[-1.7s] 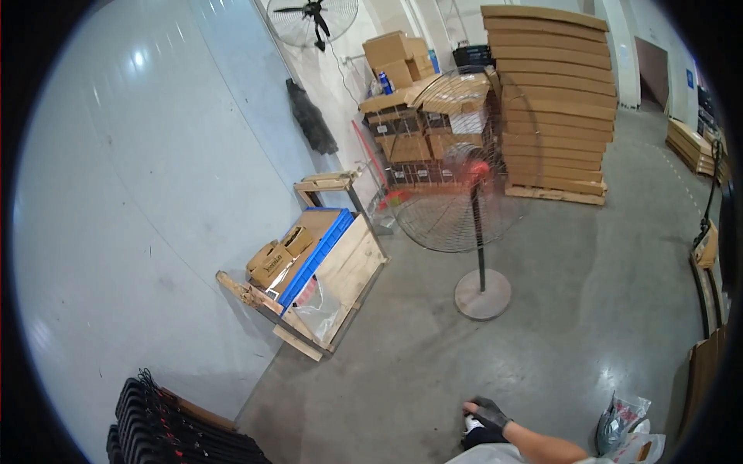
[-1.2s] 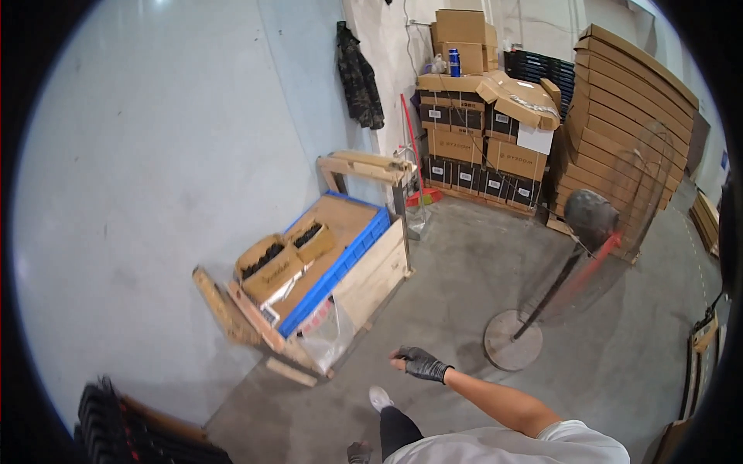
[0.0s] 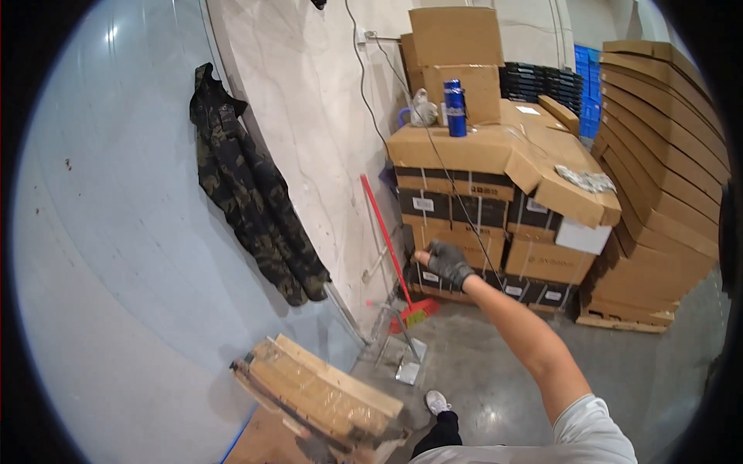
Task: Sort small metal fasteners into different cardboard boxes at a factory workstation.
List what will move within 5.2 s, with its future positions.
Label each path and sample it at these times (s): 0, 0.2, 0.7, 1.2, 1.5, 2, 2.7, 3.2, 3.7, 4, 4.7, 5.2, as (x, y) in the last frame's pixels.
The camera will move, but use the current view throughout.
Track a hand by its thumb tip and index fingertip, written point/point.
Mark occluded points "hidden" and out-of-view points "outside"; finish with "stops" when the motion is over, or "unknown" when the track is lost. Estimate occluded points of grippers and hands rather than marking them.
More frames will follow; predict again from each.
black power cord with plug: (388, 153) (388, 153) (366, 119) (361, 31) (367, 20) (364, 19) (360, 19) hidden hidden hidden hidden hidden
left hand: (301, 422)/(305, 423) (301, 435)/(306, 438) (289, 427)/(289, 429) (247, 294)/(242, 291) (279, 211)/(278, 213) (291, 204)/(290, 201) (302, 204)/(299, 201) (348, 205)/(339, 195) (367, 381)/(349, 382) outside outside unknown
right hand: (417, 257)/(424, 257) (395, 182)/(410, 179) (368, 131)/(371, 126) (363, 39)/(362, 33) (370, 25)/(368, 22) (365, 22)/(365, 19) (362, 20)/(361, 18) (210, 115)/(206, 116) unknown

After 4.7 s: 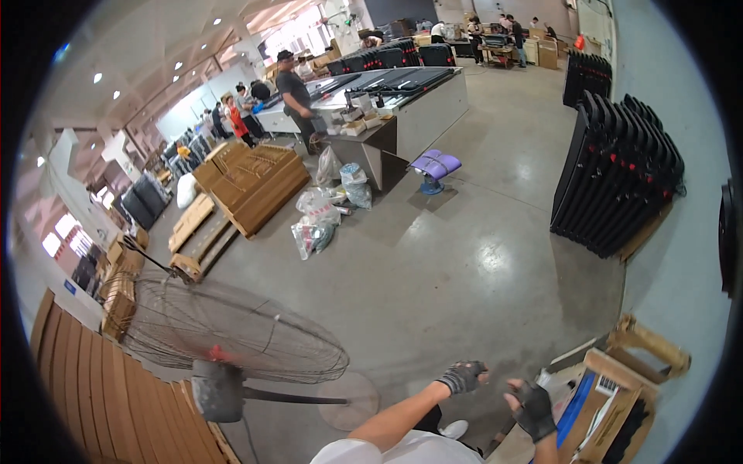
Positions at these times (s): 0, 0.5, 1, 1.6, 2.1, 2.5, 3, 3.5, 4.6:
handful of black bolts: hidden hidden hidden hidden hidden hidden (354, 137) (351, 134) (357, 115)
left hand: (485, 378)/(485, 371) (472, 272)/(471, 273) (431, 206)/(428, 209) (399, 178)/(398, 180) (359, 129)/(357, 130) (359, 136)/(357, 138) (355, 135)/(354, 136) (353, 132)/(352, 134) (357, 116)/(356, 114)
right hand: (507, 399)/(512, 387) (545, 342)/(547, 343) (529, 252)/(529, 254) (420, 127)/(420, 130) (397, 120)/(397, 123) (375, 121)/(371, 122) (376, 129)/(370, 131) (370, 124)/(367, 127) (379, 125)/(374, 126)

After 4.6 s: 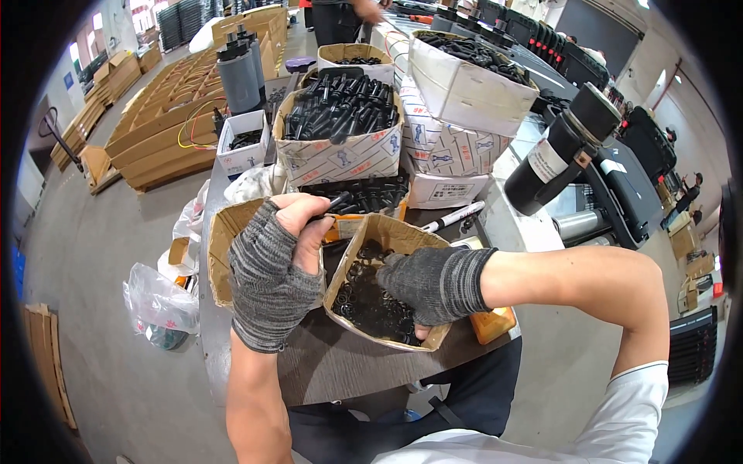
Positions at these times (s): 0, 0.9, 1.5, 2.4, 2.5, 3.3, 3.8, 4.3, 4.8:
handful of black bolts: (331, 206) (329, 256) (343, 265) (332, 257) (333, 257) (366, 262) (375, 250) (373, 247) (364, 248)
handful of black washers: (387, 276) (395, 265) (376, 293) (369, 301) (376, 296) (401, 259) (401, 245) (395, 244) (387, 251)
left hand: (324, 221)/(325, 205) (330, 255)/(327, 241) (341, 262)/(333, 247) (331, 258)/(322, 240) (332, 257)/(323, 240) (369, 270)/(361, 254) (378, 266)/(365, 254) (368, 256)/(359, 246) (355, 245)/(351, 239)
right hand: (420, 326)/(404, 293) (425, 272)/(379, 269) (413, 341)/(387, 300) (393, 311)/(376, 306) (394, 304)/(378, 300) (412, 259)/(388, 249) (414, 243)/(393, 233) (406, 249)/(379, 229) (397, 253)/(376, 241)

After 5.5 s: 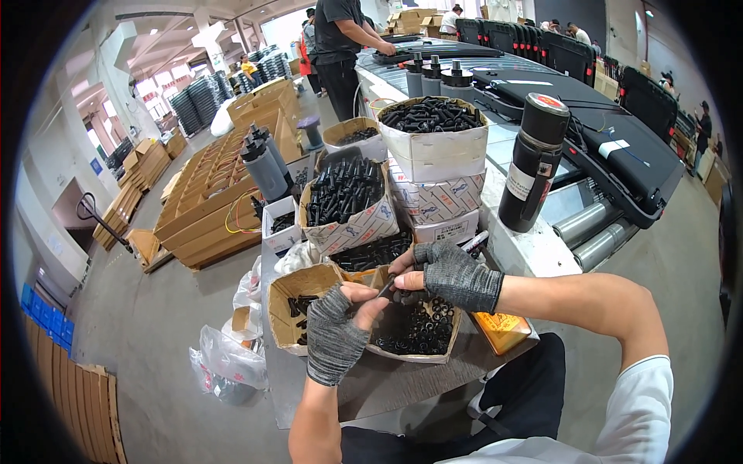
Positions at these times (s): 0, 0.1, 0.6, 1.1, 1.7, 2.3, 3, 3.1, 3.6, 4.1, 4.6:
handful of black bolts: (382, 290) (379, 291) (379, 287) (378, 282) (371, 280) (366, 275) (375, 278) (374, 277) (365, 273) (352, 272) (352, 276)
handful of black washers: (397, 284) (394, 285) (392, 283) (390, 278) (386, 284) (395, 275) (393, 273) (390, 275) (383, 279) (373, 279) (370, 282)
left hand: (382, 301)/(372, 296) (381, 301)/(370, 296) (376, 295)/(369, 292) (380, 293)/(372, 290) (366, 288)/(363, 281) (352, 281)/(353, 274) (371, 288)/(364, 280) (370, 287)/(364, 279) (363, 282)/(355, 279) (347, 278)/(344, 276) (339, 276)/(343, 275)
right hand: (399, 283)/(395, 277) (399, 282)/(393, 275) (398, 281)/(391, 269) (395, 279)/(396, 270) (392, 284)/(390, 278) (400, 271)/(390, 269) (394, 274)/(395, 267) (392, 274)/(393, 268) (388, 279)/(384, 271) (378, 280)/(376, 274) (376, 283)/(375, 272)

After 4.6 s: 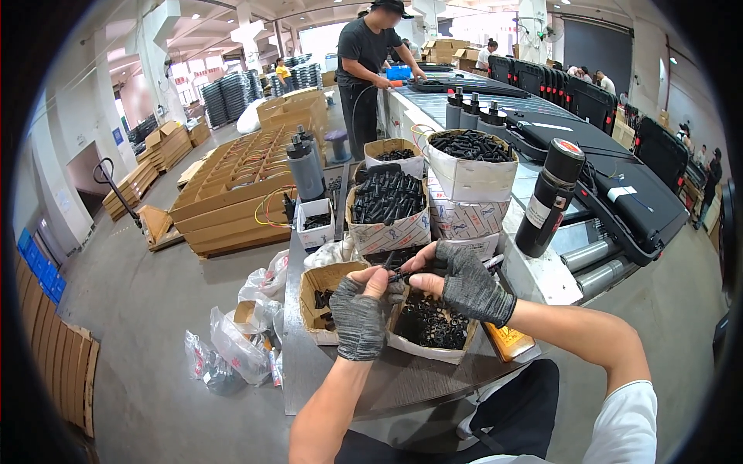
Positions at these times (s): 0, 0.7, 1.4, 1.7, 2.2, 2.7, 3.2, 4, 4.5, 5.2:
handful of black bolts: (390, 273) (404, 267) (404, 182) (390, 164) hidden hidden hidden hidden hidden hidden
handful of black bolts: hidden hidden hidden hidden hidden (347, 316) (346, 312) (335, 301) (378, 271) (393, 270)
handful of black washers: hidden hidden hidden hidden hidden hidden hidden (409, 317) (398, 275) (415, 285)
left hand: (380, 270)/(382, 271) (395, 277)/(392, 271) (413, 285)/(411, 267) (427, 297)/(429, 287) (362, 274)/(362, 267) (356, 325)/(356, 309) (353, 319)/(350, 314) (345, 309)/(342, 302) (385, 278)/(383, 265) (402, 275)/(397, 235)
right hand: (415, 279)/(413, 271) (416, 269)/(414, 256) (404, 197)/(401, 190) (386, 168)/(388, 167) (395, 153)/(393, 151) (458, 325)/(451, 315) (443, 311)/(435, 303) (423, 327)/(411, 324) (405, 279)/(396, 272) (428, 282)/(419, 277)

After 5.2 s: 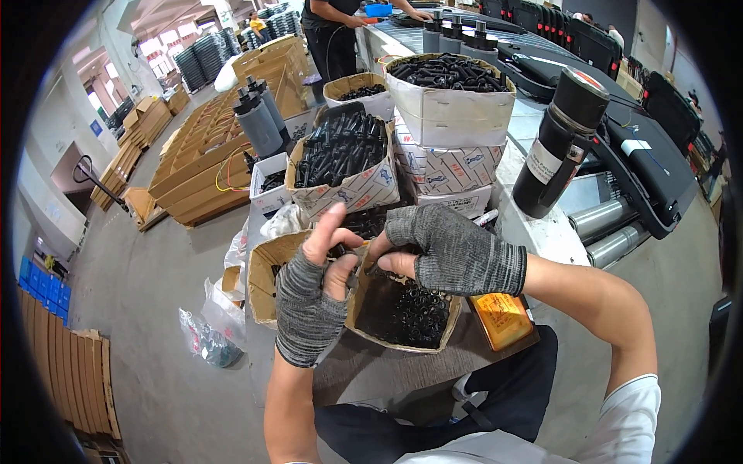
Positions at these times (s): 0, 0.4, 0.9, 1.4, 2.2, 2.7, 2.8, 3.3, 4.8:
handful of black bolts: (339, 252) (352, 261) (346, 264) (358, 241) (338, 238) (358, 254) (361, 251) (380, 257) (361, 242)
handful of black washers: (374, 266) (373, 263) (361, 259) (372, 244) (394, 292) (408, 272) (410, 266) (401, 253) (378, 243)
left hand: (354, 255)/(340, 206) (373, 274)/(348, 234) (374, 275)/(347, 233) (350, 249)/(345, 234) (331, 241)/(326, 230) (351, 252)/(348, 243) (356, 254)/(351, 244) (377, 262)/(366, 254) (338, 238)/(343, 232)
right hand: (389, 263)/(380, 255) (382, 267)/(372, 257) (373, 258)/(372, 249) (378, 246)/(373, 231) (402, 305)/(389, 294) (413, 273)/(412, 271) (415, 268)/(413, 265) (406, 256)/(405, 252) (384, 245)/(382, 249)

